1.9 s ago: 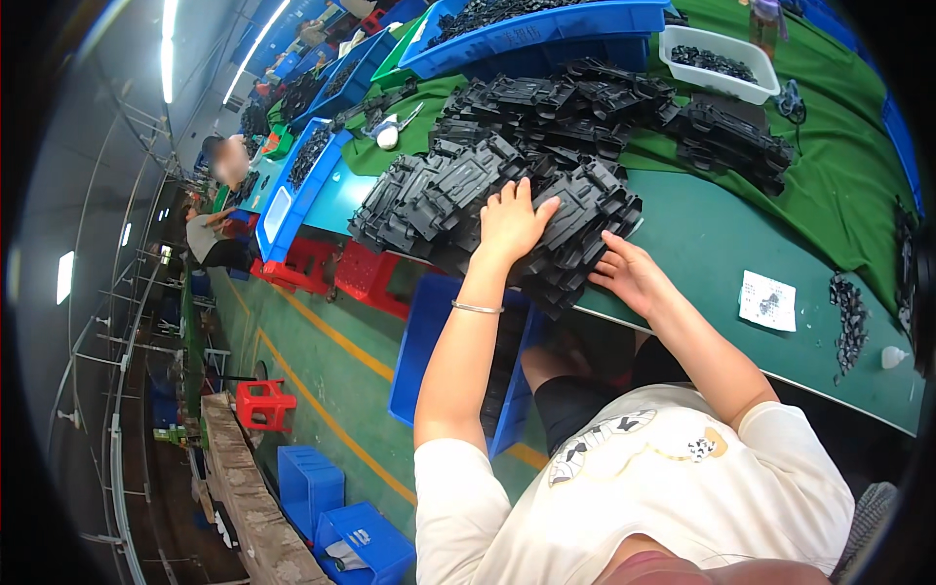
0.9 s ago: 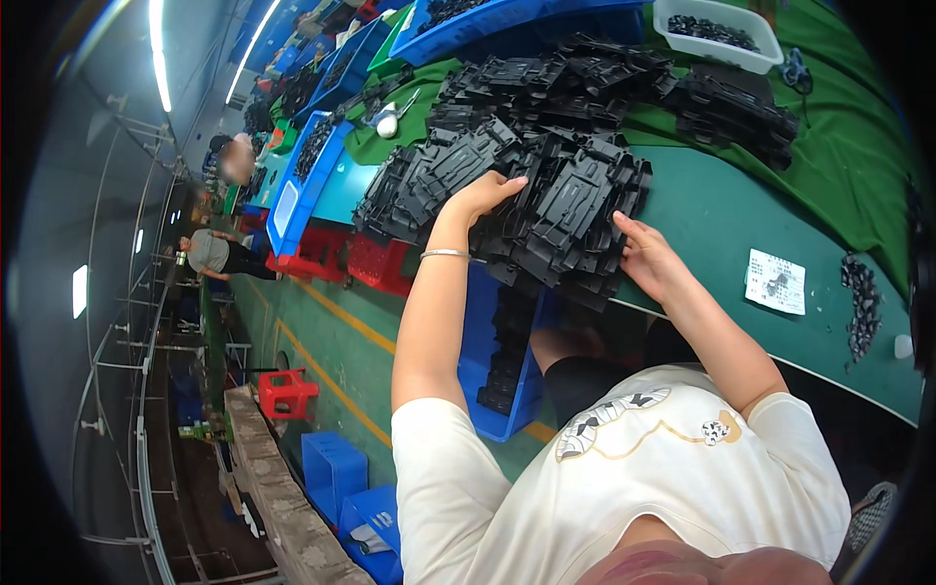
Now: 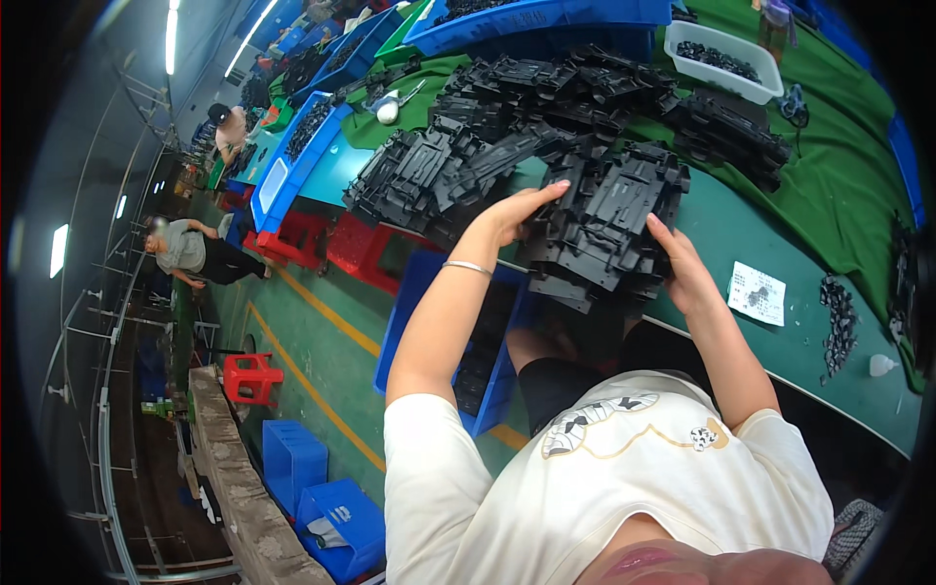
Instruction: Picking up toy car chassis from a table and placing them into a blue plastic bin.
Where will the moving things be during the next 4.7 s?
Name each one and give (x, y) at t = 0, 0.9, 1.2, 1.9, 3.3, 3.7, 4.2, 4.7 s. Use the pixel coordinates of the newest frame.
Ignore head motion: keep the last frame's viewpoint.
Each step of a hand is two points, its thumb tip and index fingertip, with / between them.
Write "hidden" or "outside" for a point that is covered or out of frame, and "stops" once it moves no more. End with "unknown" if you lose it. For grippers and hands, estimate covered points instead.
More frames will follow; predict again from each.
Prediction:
stack of black toy car chassis: (607, 222) (559, 199) (567, 195) (575, 216) (428, 424) (407, 441) (472, 401) (420, 353)
left hand: (571, 183)/(567, 200) (524, 164)/(502, 165) (542, 169)/(518, 175) (542, 186)/(533, 193) (403, 398)/(416, 396) (396, 426)/(411, 417) (481, 398)/(489, 396) (442, 364)/(443, 361)
right hand: (653, 216)/(645, 222) (585, 213)/(585, 202) (599, 216)/(589, 216) (619, 222)/(597, 233) (460, 365)/(460, 375) (438, 387)/(441, 394) (520, 360)/(525, 356) (461, 327)/(465, 320)

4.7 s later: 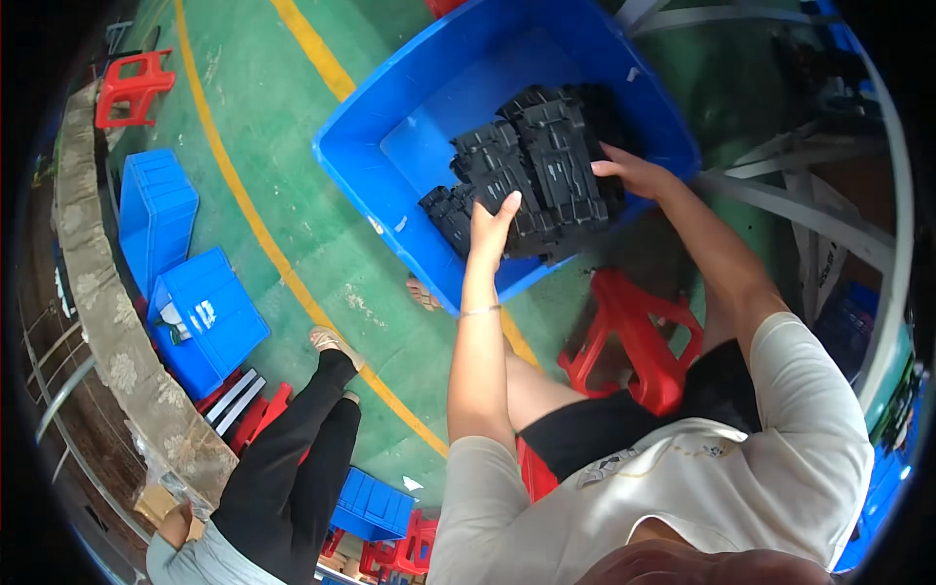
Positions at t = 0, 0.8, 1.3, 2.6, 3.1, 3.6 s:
stack of black toy car chassis: (534, 173) (521, 173) (528, 178) (548, 164) (538, 161) (527, 199)
left hand: (520, 194)/(503, 180) (508, 203)/(477, 210) (519, 211)/(506, 218) (489, 169)/(487, 167) (477, 202)/(462, 195) (546, 284)/(536, 279)
right hand: (593, 170)/(572, 148) (563, 164)/(569, 150) (566, 176)/(570, 155) (612, 140)/(611, 132) (615, 147)/(616, 130) (571, 207)/(568, 188)

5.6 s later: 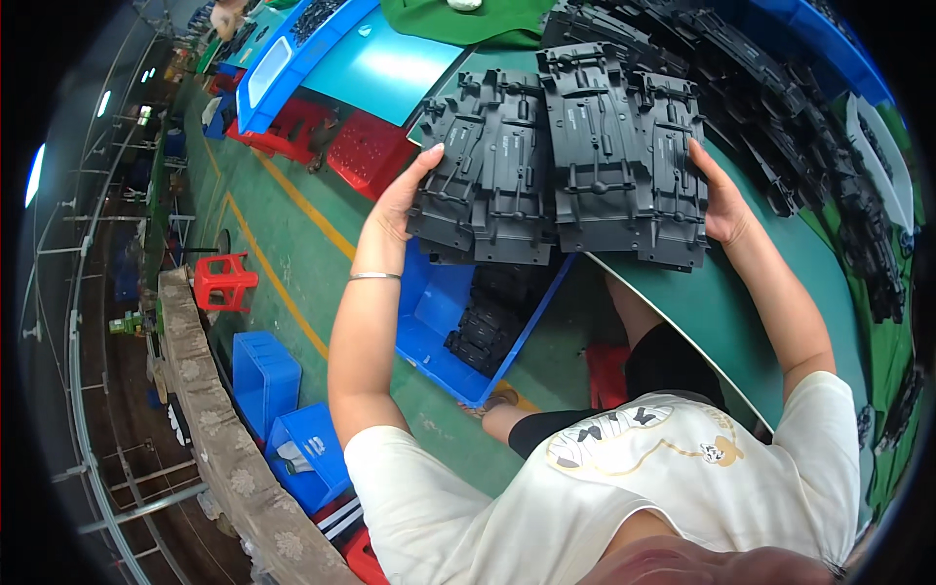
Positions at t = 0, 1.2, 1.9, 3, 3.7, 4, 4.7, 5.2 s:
stack of black toy car chassis: (559, 161) (555, 185) (554, 185) (473, 319) (504, 321) (500, 311) (506, 307) (500, 318)
left hand: (436, 148)/(463, 156) (434, 213)/(461, 209) (430, 222)/(457, 214) (428, 386)/(439, 363) (480, 364)/(479, 358) (493, 366)/(479, 369) (488, 364)/(479, 363) (491, 364)/(482, 361)
right hand: (692, 140)/(651, 146) (680, 156)/(659, 163) (681, 161)/(653, 161) (523, 282)/(506, 277) (522, 293)/(520, 292) (526, 282)/(520, 280) (548, 255)/(549, 242) (484, 284)/(464, 286)

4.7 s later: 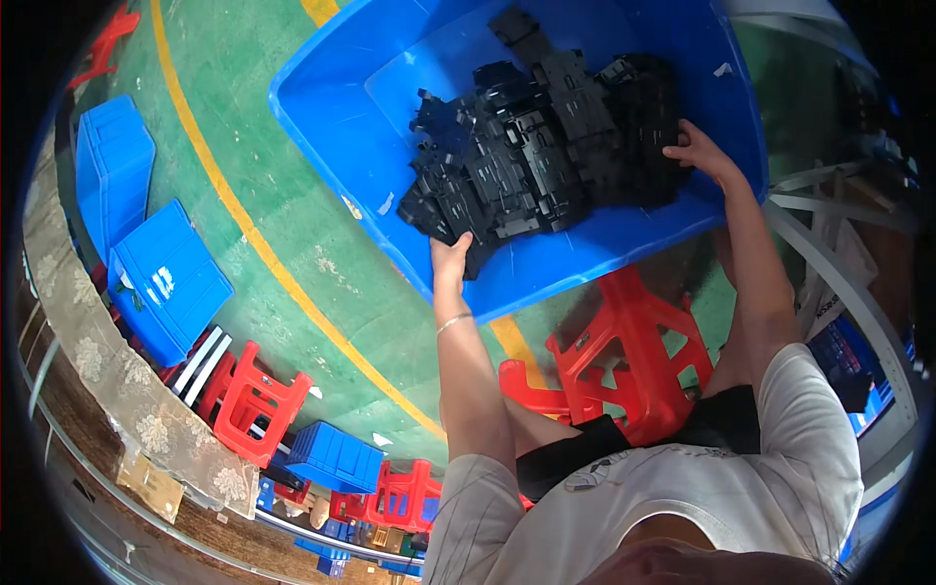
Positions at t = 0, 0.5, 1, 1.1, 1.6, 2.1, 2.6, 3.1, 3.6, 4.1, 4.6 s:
stack of black toy car chassis: (534, 154) (514, 165) (510, 168) (512, 167) (539, 154) (541, 154) (540, 167) (537, 164) (534, 168) (516, 174) (516, 174)
black toy car chassis: (436, 120) (430, 97) stops
right hand: (667, 149)/(667, 127) (533, 106)/(497, 89) (557, 129)/(531, 106) (569, 159)/(547, 138) (594, 243)/(576, 226) (559, 91)/(553, 75) (556, 118)/(553, 97) (543, 92)/(540, 84) (542, 98)/(533, 88) (496, 88)/(495, 80) (472, 98)/(465, 87)

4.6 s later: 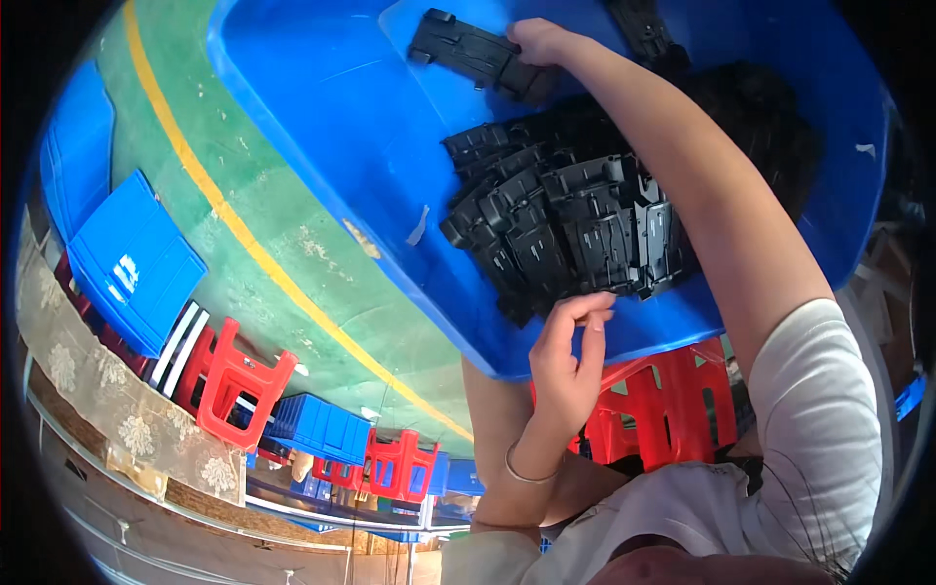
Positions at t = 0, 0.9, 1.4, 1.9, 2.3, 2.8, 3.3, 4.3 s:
black toy car chassis: (480, 56) (449, 439) (473, 463) (431, 494) (373, 357) (369, 350) (401, 383) (418, 359)
small black plastic piece: (478, 89) (478, 89) (478, 89) (478, 89) (478, 89) (478, 89) (463, 76) (474, 221)
left hand: (599, 318)/(605, 302) (466, 363)/(458, 235) (504, 361)/(488, 223) (471, 369)/(490, 227) (341, 352)/(334, 299) (349, 337)/(354, 319) (371, 389)/(387, 353) (416, 312)/(428, 280)
right hand: (521, 56)/(512, 40) (628, 385)/(625, 393) outside outside outside outside (484, 82)/(465, 75) (487, 208)/(474, 193)

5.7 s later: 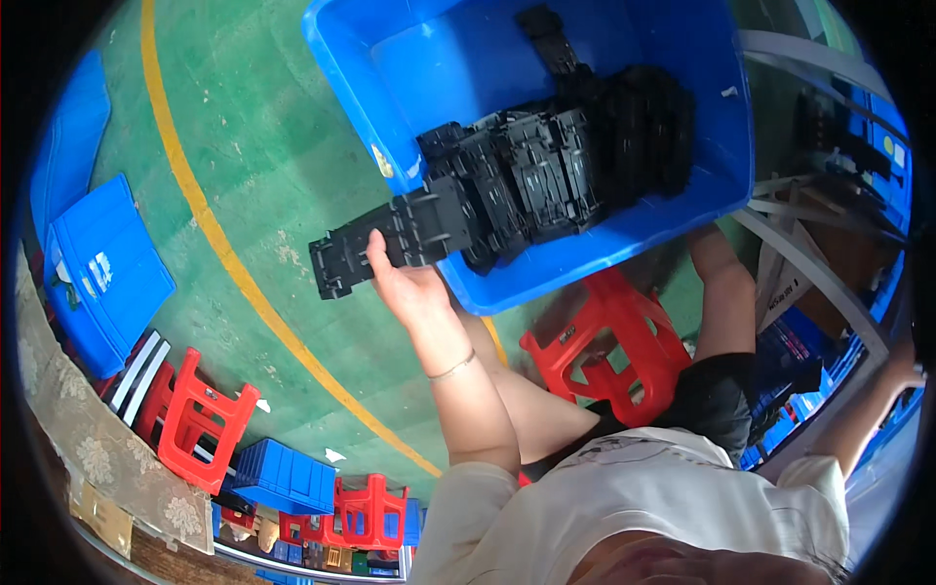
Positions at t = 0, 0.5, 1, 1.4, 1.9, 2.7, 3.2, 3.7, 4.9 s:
black toy car chassis: (390, 238) (374, 242) (370, 233) (379, 224) (373, 231) (386, 218) (388, 215) (389, 212) (436, 220)
black toy car chassis: (538, 168) (538, 168) (538, 168) (538, 168) (541, 162) (556, 182) (611, 171) (607, 175) (526, 196)
left hand: (378, 228)/(383, 216) (359, 236)/(365, 225) (359, 228)/(355, 220) (365, 221)/(355, 212) (346, 235)/(344, 222) (358, 216)/(354, 205) (360, 213)/(361, 202) (363, 209)/(361, 198) (423, 240)/(432, 208)

